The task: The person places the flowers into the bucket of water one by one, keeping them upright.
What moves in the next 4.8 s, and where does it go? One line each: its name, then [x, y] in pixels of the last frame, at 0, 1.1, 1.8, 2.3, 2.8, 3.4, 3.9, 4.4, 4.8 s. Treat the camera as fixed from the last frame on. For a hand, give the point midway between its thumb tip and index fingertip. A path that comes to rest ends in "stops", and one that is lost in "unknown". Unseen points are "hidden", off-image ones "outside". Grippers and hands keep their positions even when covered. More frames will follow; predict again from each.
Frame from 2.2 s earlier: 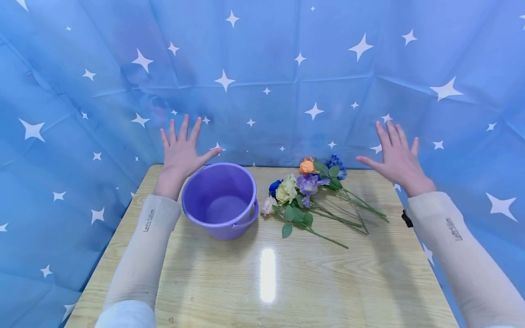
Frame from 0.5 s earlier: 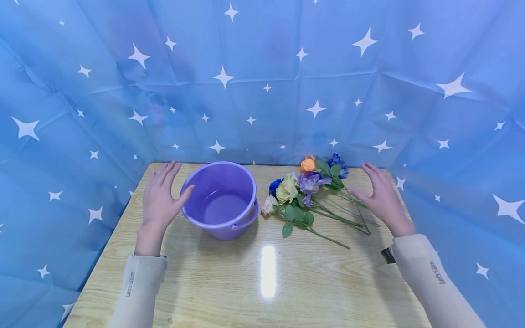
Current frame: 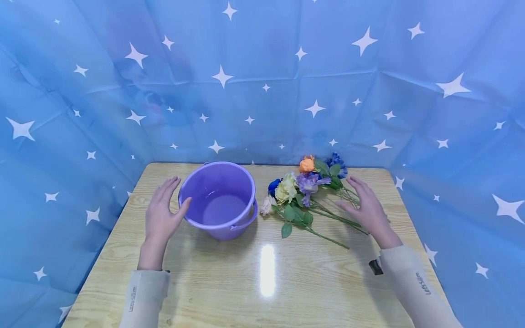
pale pink rose: [267, 206] [267, 206] [267, 206] [268, 204] [268, 204] [268, 202] [266, 195] [266, 182] [263, 171]
left hand: [191, 189] [191, 200] stops
right hand: [349, 190] [327, 220] [322, 235] [323, 235] [323, 237] [322, 237] [322, 232] [321, 222] [317, 215]

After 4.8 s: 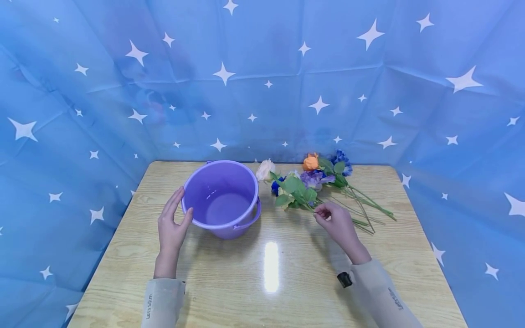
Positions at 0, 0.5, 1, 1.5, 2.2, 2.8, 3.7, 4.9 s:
pale pink rose: [266, 170] [262, 158] [248, 146] [228, 137] [200, 132] [175, 129] [148, 140] [172, 147]
left hand: [194, 199] [194, 200] [193, 200] [193, 200] [192, 201] [190, 202] [197, 210] [197, 210]
right hand: [321, 214] [317, 203] [306, 191] [289, 185] [267, 179] [247, 176] [222, 183] [228, 192]

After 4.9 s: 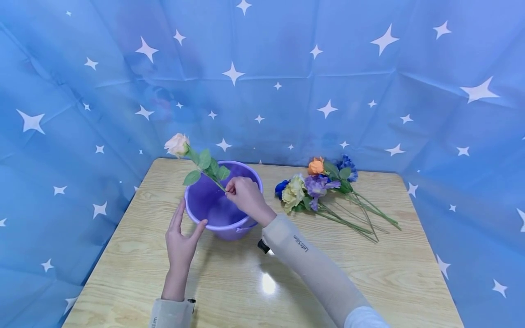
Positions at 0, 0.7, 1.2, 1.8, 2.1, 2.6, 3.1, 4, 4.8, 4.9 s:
pale pink rose: [178, 146] [175, 162] [184, 171] stops
right hand: [232, 193] [233, 196] [232, 190] [231, 186] [237, 181] [251, 174] [273, 171] [311, 172] [340, 176] [343, 177]

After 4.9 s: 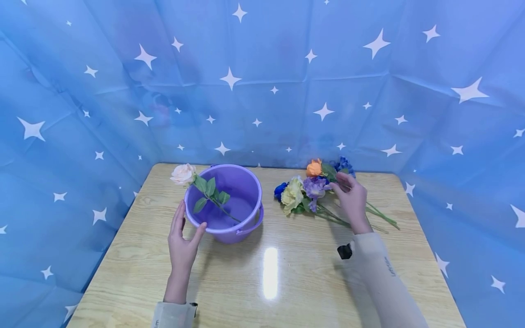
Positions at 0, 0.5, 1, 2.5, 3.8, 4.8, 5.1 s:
purple iris flower: [315, 188] [315, 188] [315, 188] [315, 187] [308, 173] [287, 161] [279, 157]
right hand: [341, 178] [346, 187] [344, 194] [339, 203] [330, 190] [309, 177] [303, 173]

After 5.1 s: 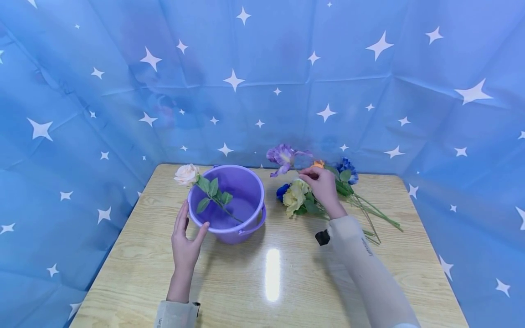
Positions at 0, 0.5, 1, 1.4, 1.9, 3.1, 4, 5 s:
purple iris flower: [282, 157] [267, 150] [247, 142] [226, 136] [204, 126] [218, 124] [206, 154] [210, 167]
right hand: [306, 174] [291, 168] [272, 159] [253, 154] [232, 146] [227, 151] [223, 176] [250, 169]

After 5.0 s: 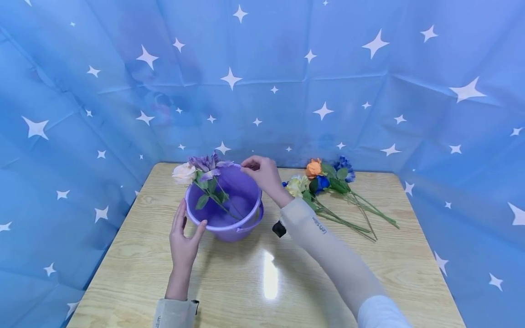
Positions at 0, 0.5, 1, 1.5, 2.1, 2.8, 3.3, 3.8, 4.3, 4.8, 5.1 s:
right hand: [247, 167] [272, 164] [295, 166] [316, 169] [342, 176] [362, 186] [363, 193] [362, 198] [363, 199] [364, 196] [365, 193]

